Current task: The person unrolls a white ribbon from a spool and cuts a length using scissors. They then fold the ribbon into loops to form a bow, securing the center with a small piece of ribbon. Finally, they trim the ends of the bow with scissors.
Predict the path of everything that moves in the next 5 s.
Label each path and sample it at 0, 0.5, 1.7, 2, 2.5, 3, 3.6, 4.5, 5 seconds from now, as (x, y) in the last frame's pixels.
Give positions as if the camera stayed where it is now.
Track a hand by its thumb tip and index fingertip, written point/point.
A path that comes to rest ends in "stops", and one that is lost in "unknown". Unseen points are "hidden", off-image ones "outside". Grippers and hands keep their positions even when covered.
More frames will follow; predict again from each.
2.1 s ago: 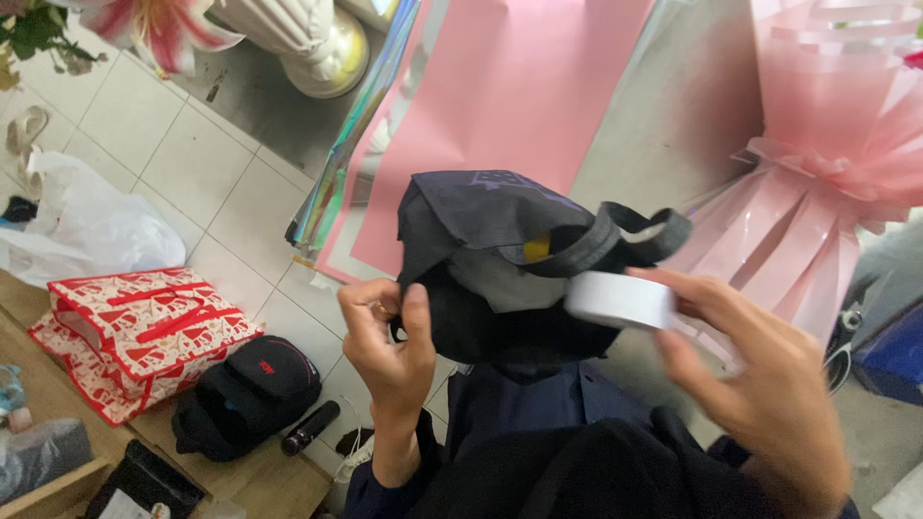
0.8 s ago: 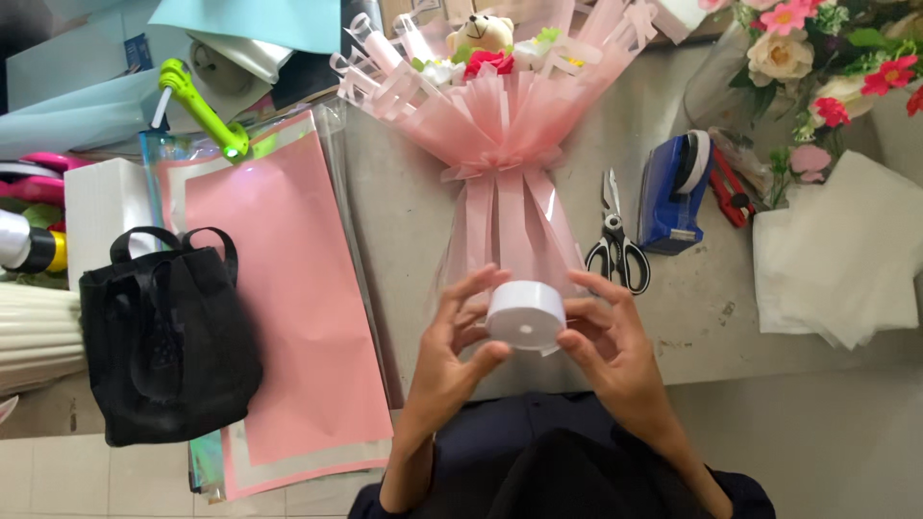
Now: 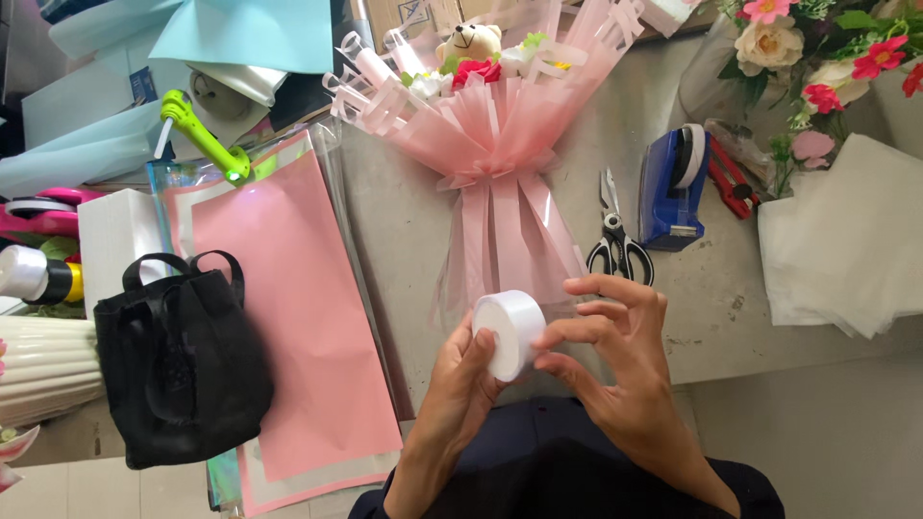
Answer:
white ribbon spool: (508, 334) (503, 334) (489, 334) (493, 332) (497, 339) (486, 346) (496, 344) (472, 332) (474, 334)
left hand: (486, 329)/(510, 299) (486, 335)/(492, 299) (476, 336)/(479, 303) (477, 335)/(483, 301) (484, 343)/(485, 309) (479, 352)/(473, 317) (493, 353)/(483, 317) (457, 333)/(473, 298) (456, 334)/(472, 300)
right hand: (537, 361)/(540, 341) (543, 358)/(540, 357) (524, 351)/(526, 352) (528, 353)/(525, 338) (533, 354)/(536, 356) (528, 358)/(529, 355) (538, 356)/(542, 355) (506, 346)/(498, 347) (506, 347)/(502, 353)

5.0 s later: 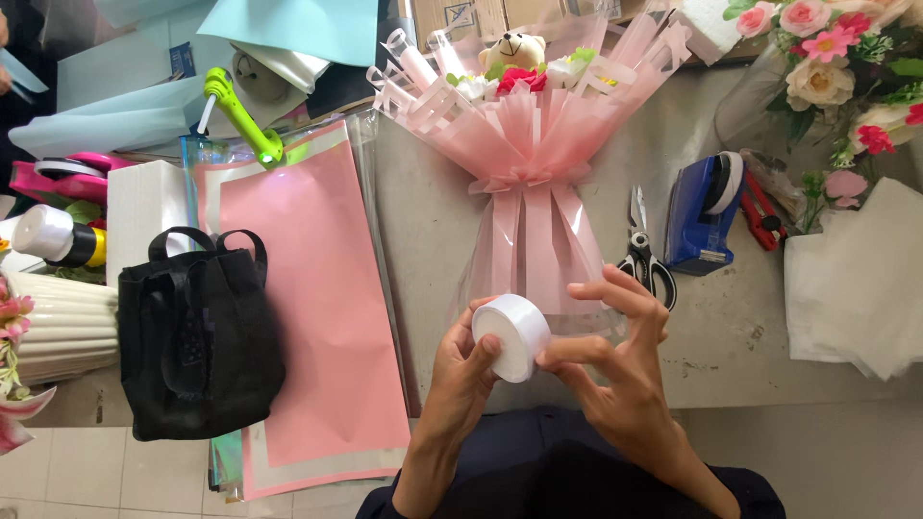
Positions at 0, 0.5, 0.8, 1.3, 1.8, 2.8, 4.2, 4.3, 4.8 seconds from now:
white ribbon spool: (511, 337) (517, 338) (515, 337) (526, 339) (523, 327) (528, 330) (526, 324) stops
left hand: (492, 336)/(504, 305) (497, 336)/(513, 306) (496, 335)/(510, 307) (510, 340)/(515, 306) (510, 323)/(517, 305) (516, 324)/(529, 301) (509, 317)/(527, 297) (507, 316)/(533, 303) (499, 314)/(528, 298)
right hand: (546, 354)/(544, 359) (551, 358)/(547, 358) (548, 361)/(554, 341) (567, 359)/(570, 342) (561, 340)/(567, 339) (559, 337)/(568, 338) (572, 340)/(561, 337) (572, 345)/(564, 334) (551, 346)/(548, 320)

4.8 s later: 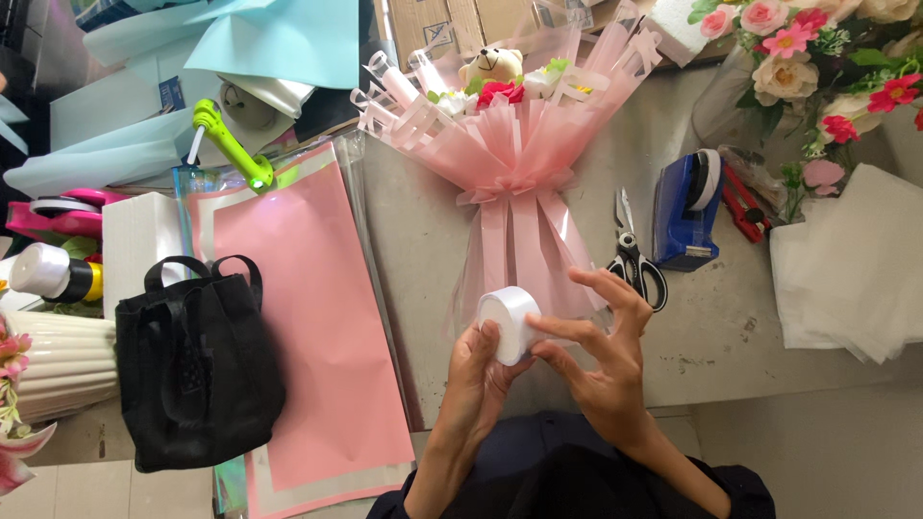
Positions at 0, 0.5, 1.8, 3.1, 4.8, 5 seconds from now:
white ribbon spool: (509, 324) (524, 324) (552, 348) (712, 276) (701, 400) (725, 394)
length of white ribbon: hidden hidden (576, 299) (620, 316) hidden (496, 341)
left hand: (488, 321)/(517, 304) (499, 319)/(534, 311) (556, 341)/(537, 326) (597, 324)/(587, 321) unknown
right hand: (538, 348)/(534, 323) (552, 354)/(551, 353) (735, 284)/(777, 244) (720, 313)/(754, 277) (751, 401)/(706, 386) (774, 414)/(798, 399)

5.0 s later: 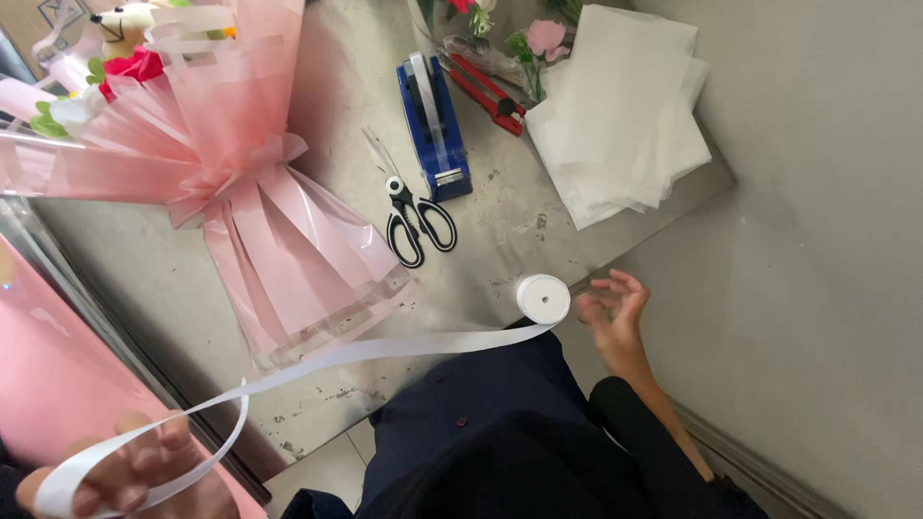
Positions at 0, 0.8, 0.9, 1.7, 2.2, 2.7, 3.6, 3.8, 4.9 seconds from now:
white ribbon spool: (544, 298) (352, 192) (411, 250) stops
length of white ribbon: (242, 389) (196, 478) (215, 470) (181, 329) (185, 319) (94, 384) (37, 395) (204, 341) (231, 314)
left hand: (80, 508)/(103, 516) outside outside/(229, 496) (247, 345)/(235, 295) (233, 337)/(222, 308) (52, 381)/(25, 407) outside (136, 382)/(170, 394) (230, 368)/(210, 355)
right hand: (582, 302)/(606, 273) (367, 208)/(323, 160) (330, 222)/(289, 166) (212, 344)/(204, 333) (233, 321)/(233, 314) (271, 320)/(273, 322) (289, 359)/(291, 372) (275, 344)/(252, 327) (262, 328)/(249, 308)

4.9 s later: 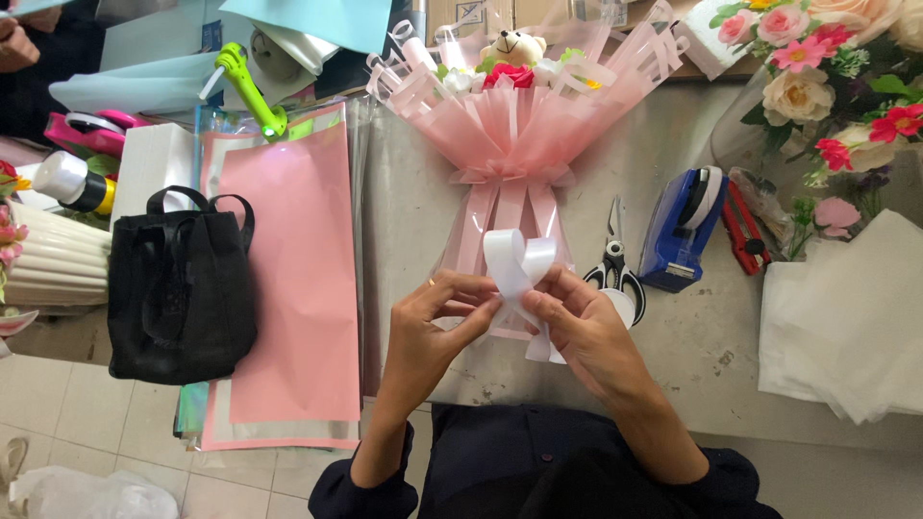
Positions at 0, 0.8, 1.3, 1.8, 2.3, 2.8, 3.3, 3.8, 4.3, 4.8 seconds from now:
length of white ribbon: (516, 271) (525, 275) (507, 270) (508, 254) (519, 253) (529, 254) (529, 252) (516, 244) (531, 198) (587, 229)
left hand: (501, 304)/(497, 288) (515, 314)/(494, 264) (508, 303)/(496, 298) (495, 287)/(482, 277) (507, 285)/(494, 281) (509, 296)/(505, 274) (516, 293)/(512, 277) (503, 271)/(487, 269) (486, 232)/(471, 228) (549, 246)/(551, 234)
right hand: (524, 293)/(511, 273) (519, 292)/(510, 282) (519, 298)/(515, 275) (538, 293)/(520, 274) (548, 280)/(534, 244) (530, 283)/(521, 249) (533, 281)/(522, 251) (522, 300)/(506, 276) (538, 301)/(523, 289) (588, 218)/(599, 222)

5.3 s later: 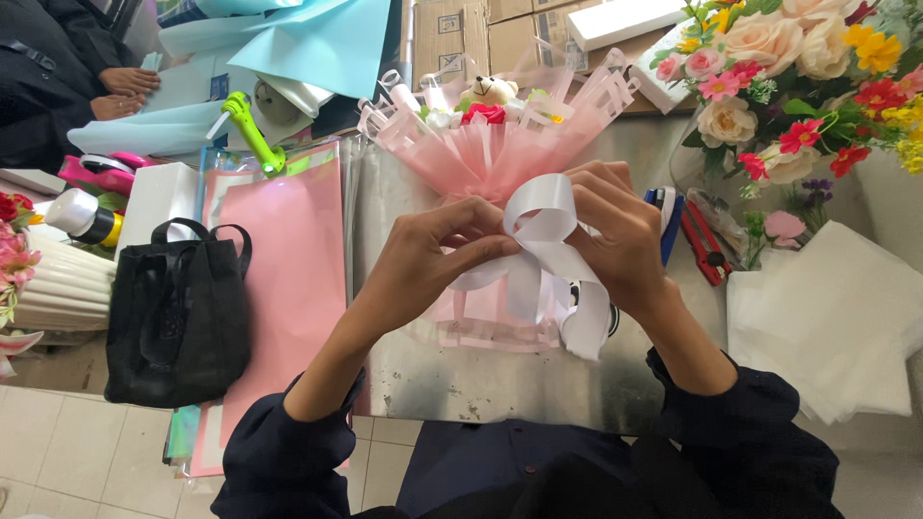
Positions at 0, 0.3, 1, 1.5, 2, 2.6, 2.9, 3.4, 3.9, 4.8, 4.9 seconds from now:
length of white ribbon: (541, 238) (528, 238) (513, 286) (450, 210) (493, 164) (503, 203) (501, 211) (445, 188) (502, 236) (513, 241) (511, 250)
left hand: (517, 245)/(513, 236) (507, 245)/(502, 235) (487, 303)/(486, 294) (421, 202)/(406, 205) (452, 161)/(440, 175) (466, 209)/(463, 205) (468, 214)/(456, 210) (431, 199)/(415, 199) (495, 250)/(484, 240) (500, 262)/(485, 230) (497, 265)/(491, 241)
right hand: (530, 201)/(546, 214) (516, 215)/(529, 228) (510, 184)/(512, 186) (502, 302)/(498, 270) (513, 241)/(505, 201) (500, 140)/(467, 159) (484, 182)/(453, 186) (513, 278)/(502, 293) (502, 252)/(502, 232) (531, 253)/(524, 239) (529, 256)/(521, 244)

